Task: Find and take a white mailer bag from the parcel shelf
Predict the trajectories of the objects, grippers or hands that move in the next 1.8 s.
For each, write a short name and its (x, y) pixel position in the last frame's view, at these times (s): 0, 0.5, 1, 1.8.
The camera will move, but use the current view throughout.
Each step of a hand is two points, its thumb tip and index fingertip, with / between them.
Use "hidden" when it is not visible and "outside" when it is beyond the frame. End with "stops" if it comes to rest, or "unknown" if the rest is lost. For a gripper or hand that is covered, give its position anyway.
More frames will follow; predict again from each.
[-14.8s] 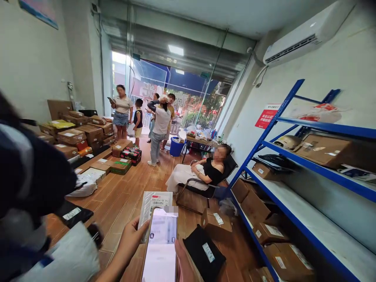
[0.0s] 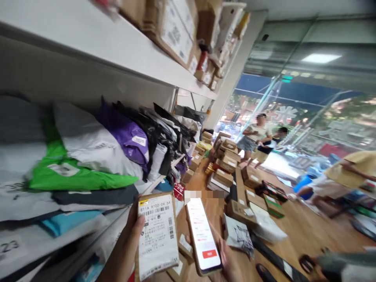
smartphone: (201, 233) outside outside hidden
small cardboard box with yellow tape: (157, 233) outside outside outside
left hand: (141, 209)/(140, 197) (226, 258)/(208, 239) outside outside
right hand: (220, 236)/(200, 214) outside/(287, 280) outside unknown

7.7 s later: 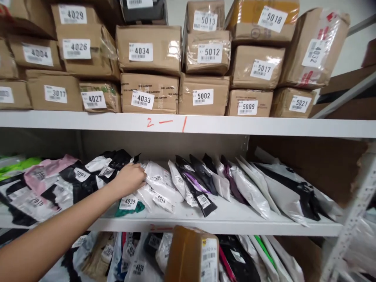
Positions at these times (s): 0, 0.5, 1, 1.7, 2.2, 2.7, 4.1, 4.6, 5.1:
smartphone: hidden hidden (168, 254) (166, 245) (166, 247) (168, 271) hidden (131, 248) hidden
small cardboard box with yellow tape: hidden hidden (152, 234) (174, 211) (174, 211) (164, 231) hidden (142, 214) hidden
white mailer bag labeled 4045: (161, 196) (161, 195) (163, 190) (154, 189) (152, 171) stops
white mailer bag labeled 4044: (145, 196) (141, 193) (149, 190) (141, 190) (142, 190) (140, 192) (144, 170) stops
teal mailer bag labeled 4035: (129, 206) (129, 206) (129, 206) (129, 206) (129, 206) (129, 206) (129, 206) (141, 174) (141, 167)
left hand: (146, 182)/(142, 183) (154, 180)/(152, 183) (141, 189)/(169, 170) (137, 179)/(145, 179) (134, 186)/(147, 180) (129, 188)/(145, 183) (122, 186)/(120, 185) (131, 159)/(134, 160) (139, 177)/(137, 178)

